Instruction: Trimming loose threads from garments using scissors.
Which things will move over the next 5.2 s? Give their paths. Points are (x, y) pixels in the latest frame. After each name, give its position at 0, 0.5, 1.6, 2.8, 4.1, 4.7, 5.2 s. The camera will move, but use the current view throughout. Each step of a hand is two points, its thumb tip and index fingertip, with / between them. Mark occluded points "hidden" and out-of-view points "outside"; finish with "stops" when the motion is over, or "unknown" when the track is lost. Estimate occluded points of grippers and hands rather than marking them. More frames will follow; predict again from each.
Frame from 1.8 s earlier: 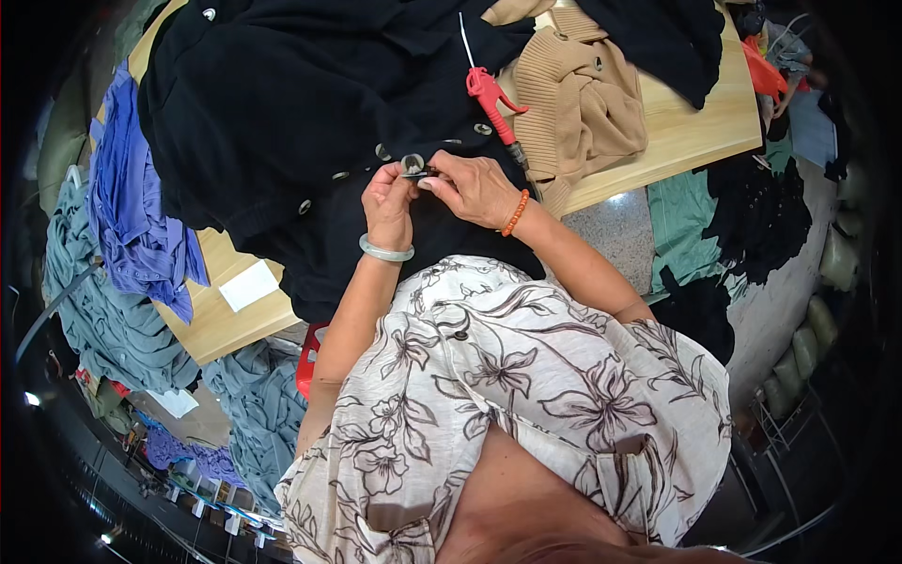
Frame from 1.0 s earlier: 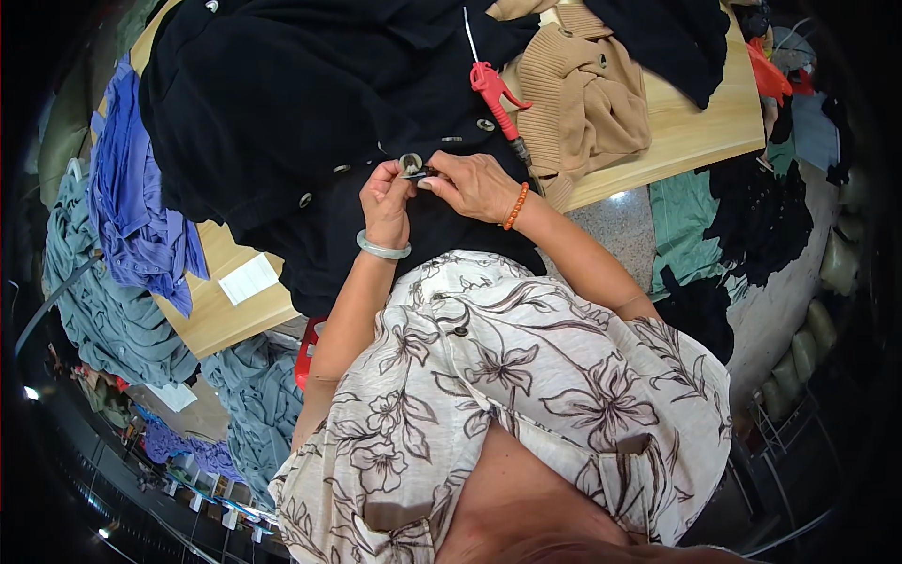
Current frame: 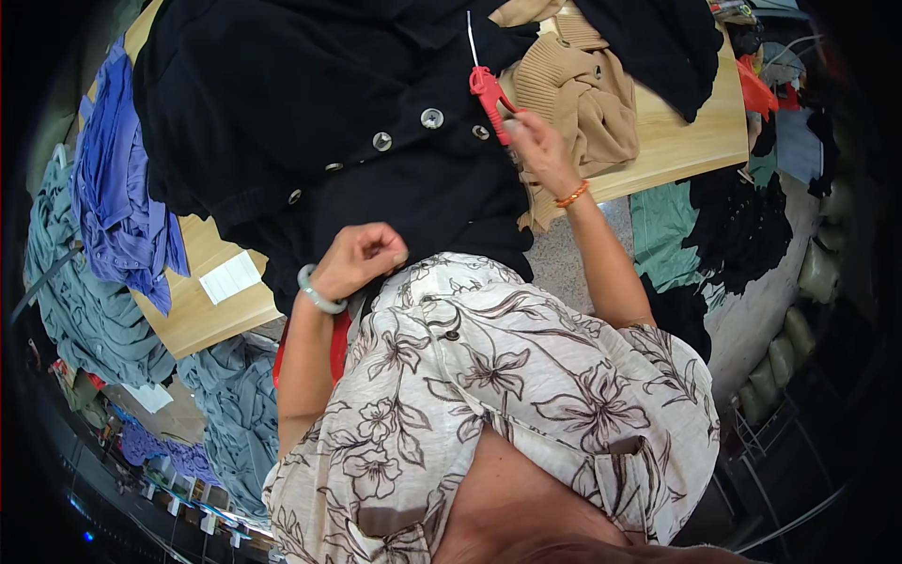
small thread snips: (510, 128) (654, 123) (646, 138) (646, 138) (646, 138) hidden hidden
red air blow gun: (488, 93) (488, 93) (502, 86) (535, 236) (476, 101) (341, 97) (485, 171)
black buttoned cardigan: (324, 99) (324, 99) (348, 82) (344, 97) (321, 99) (326, 156) (259, 60)
left hand: (401, 255)/(397, 258) (315, 247)/(304, 235) (443, 137)/(425, 121) (434, 179)/(426, 163) (312, 181)/(303, 178) (336, 430)/(268, 384) (284, 303)/(286, 303)
right hand: (506, 126)/(502, 130) (651, 130)/(649, 124) (502, 112)/(513, 82) (539, 254)/(539, 233) (463, 149)/(471, 112) (397, 123)/(367, 91) (492, 212)/(490, 172)

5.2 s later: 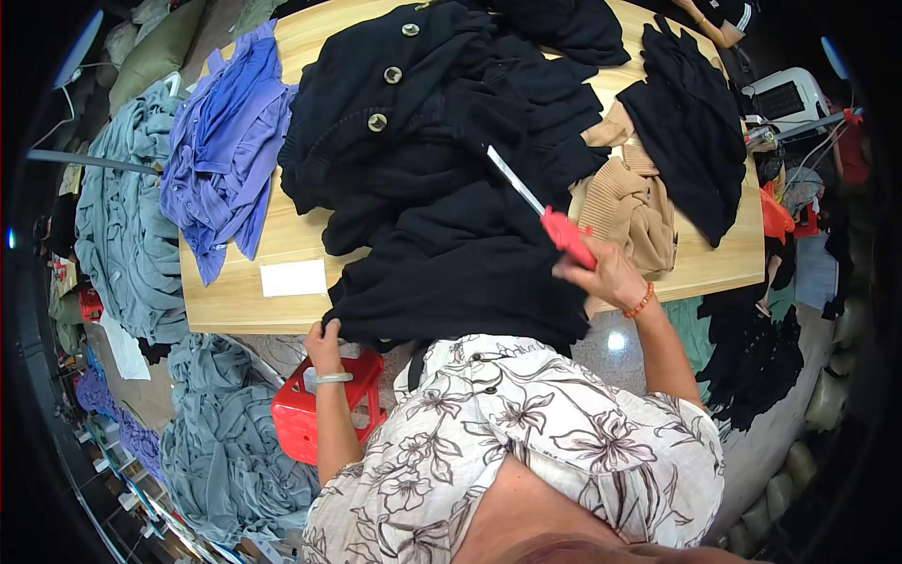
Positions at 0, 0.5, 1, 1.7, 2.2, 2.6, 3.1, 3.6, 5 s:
red air blow gun: (565, 235) (546, 201) (514, 184) (501, 152) (506, 114) (514, 88) (535, 86) (539, 146) (566, 120)
black buttoned cardigan: (409, 106) (409, 106) (407, 109) (408, 108) (413, 108) (424, 104) (430, 101) (437, 119) (446, 124)
left hand: (335, 320)/(335, 322) (389, 153)/(381, 129) (382, 142)/(379, 126) (398, 86)/(395, 75) (419, 45)/(412, 30) (427, 27)/(419, 27) (445, 58)/(444, 57) (450, 72)/(449, 56) (461, 65)/(457, 46)
right hand: (560, 273)/(563, 244) (554, 223)/(557, 213) (518, 197)/(521, 174) (506, 173)/(508, 155) (509, 132)/(514, 122) (518, 104)/(527, 101) (535, 102)/(546, 99) (543, 162)/(549, 156) (559, 132)/(568, 132)

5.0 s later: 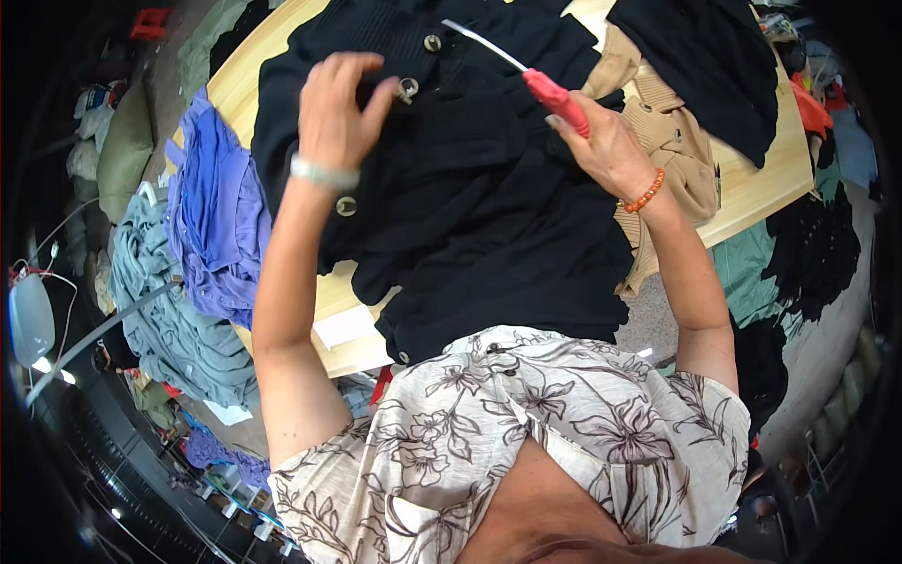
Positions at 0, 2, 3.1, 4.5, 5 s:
red air blow gun: (554, 97) (482, 46) (527, 33) (535, 174) (489, 259)
black buttoned cardigan: (416, 148) (381, 436) (458, 194) (485, 209) (462, 221)
left hand: (395, 84)/(378, 63) (253, 529)/(230, 469) (342, 302)/(344, 296) (497, 171)/(480, 126) (402, 256)/(371, 237)
right hand: (550, 120)/(562, 110) (519, 117)/(521, 73) (529, 57)/(555, 52) (557, 198)/(557, 170) (517, 274)/(511, 249)

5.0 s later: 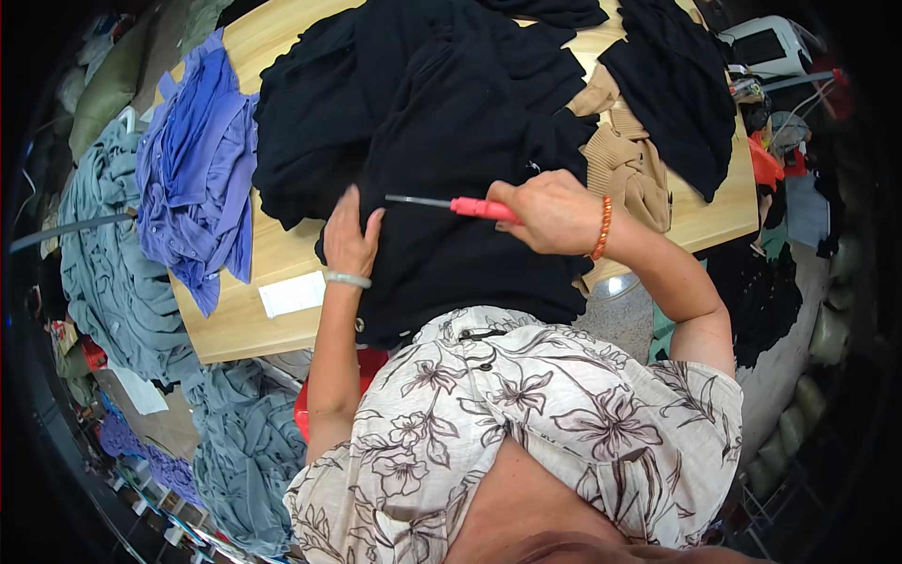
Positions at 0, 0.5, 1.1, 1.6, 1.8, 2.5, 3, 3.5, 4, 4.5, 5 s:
red air blow gun: (481, 209) (471, 254) (488, 245) (526, 140) (509, 129) (673, 143) (703, 197) (662, 171) (615, 146) (566, 125) (499, 64)
black buttoned cardigan: (465, 169) (440, 182) (444, 185) (434, 185) (436, 175) (497, 148) (512, 147) (346, 60) (644, 37) outside outside
left hand: (381, 215)/(355, 190) (369, 254)/(360, 243) (358, 265)/(357, 254) (421, 286)/(417, 275) (386, 254)/(380, 245) (440, 263)/(442, 251) (466, 229)/(480, 217) (657, 131)/(716, 140) (474, 74)/(592, 6) (293, 308)/(293, 278) (321, 201)/(309, 179)
right hand: (504, 226)/(502, 203) (498, 259)/(488, 240) (511, 261)/(508, 239) (515, 164)/(536, 165) (494, 159)/(513, 156) (640, 176)/(642, 148) (666, 208)/(674, 184) (588, 165)/(598, 147) (752, 101)/(772, 79) (563, 175)/(555, 136) (490, 112)/(515, 89)

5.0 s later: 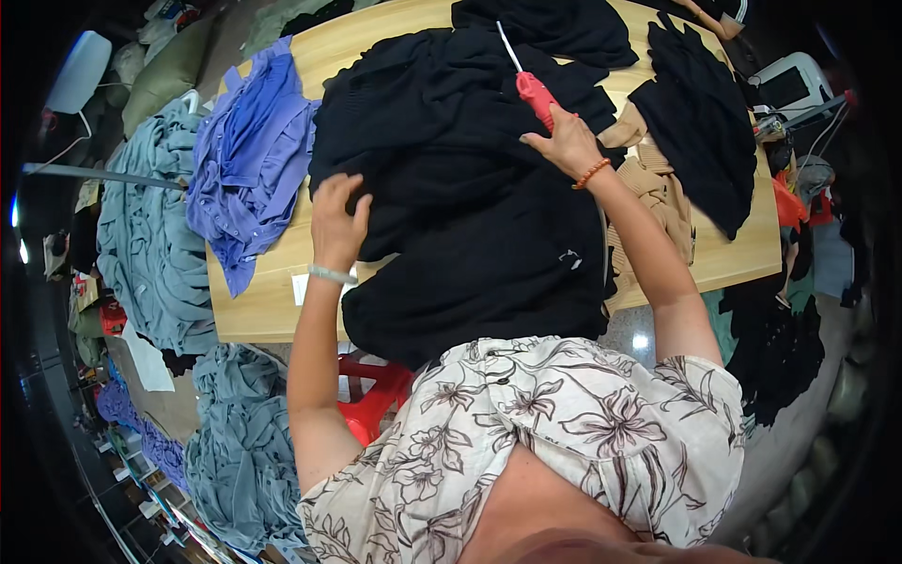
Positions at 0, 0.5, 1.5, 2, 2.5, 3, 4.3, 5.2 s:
red air blow gun: (536, 96) (553, 117) (564, 79) (433, 44) (531, 76) (624, 125) (542, 203) (569, 162)
black ribbed-hem cardigan: (430, 127) (401, 100) (427, 99) (427, 130) (461, 109) (470, 115) (480, 116) (476, 125)
left hand: (366, 199)/(358, 178) (381, 211)/(378, 199) (415, 175)/(408, 163) (481, 288)/(468, 281) (412, 214)/(409, 210) (432, 182)/(432, 174) (457, 152)/(454, 140) (493, 114)/(483, 101)
right hand: (525, 139)/(549, 120) (549, 156)/(560, 126) (555, 99)/(573, 106) (408, 88)/(446, 58) (559, 18)/(574, 29) (614, 137)/(621, 133) (551, 219)/(544, 193) (571, 180)/(575, 161)

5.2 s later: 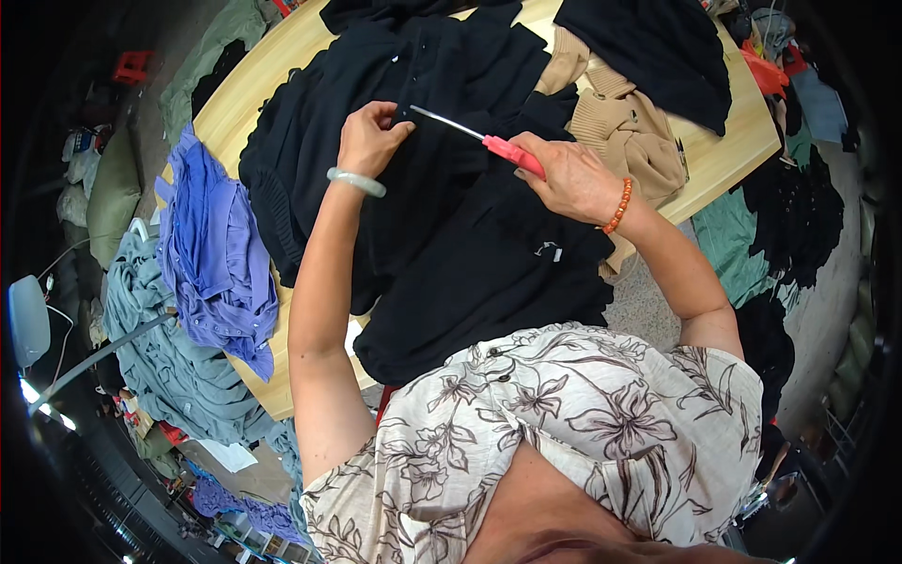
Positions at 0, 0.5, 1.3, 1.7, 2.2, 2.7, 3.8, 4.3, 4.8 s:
red air blow gun: (512, 154) (502, 151) (523, 117) (526, 89) (513, 98) (526, 128) (531, 200) (458, 197) (556, 171)
black ribbed-hem cardigan: (395, 155) (404, 149) (415, 145) (419, 145) (412, 150) (414, 146) (398, 175) (413, 294) (434, 218)
left hand: (411, 123)/(395, 112) (403, 138)/(397, 133) (422, 78)/(415, 84) (432, 50)/(423, 46) (425, 51)/(420, 50) (412, 110)/(405, 99) (420, 266)/(413, 257) (466, 459)/(472, 446) (431, 381)/(425, 373)
right hand: (521, 173)/(518, 150) (518, 171)/(518, 155) (535, 136)/(536, 121) (535, 108)/(538, 96) (524, 120)/(532, 110) (539, 147)/(537, 130) (538, 214)/(522, 200) (465, 228)/(466, 204) (547, 196)/(571, 192)

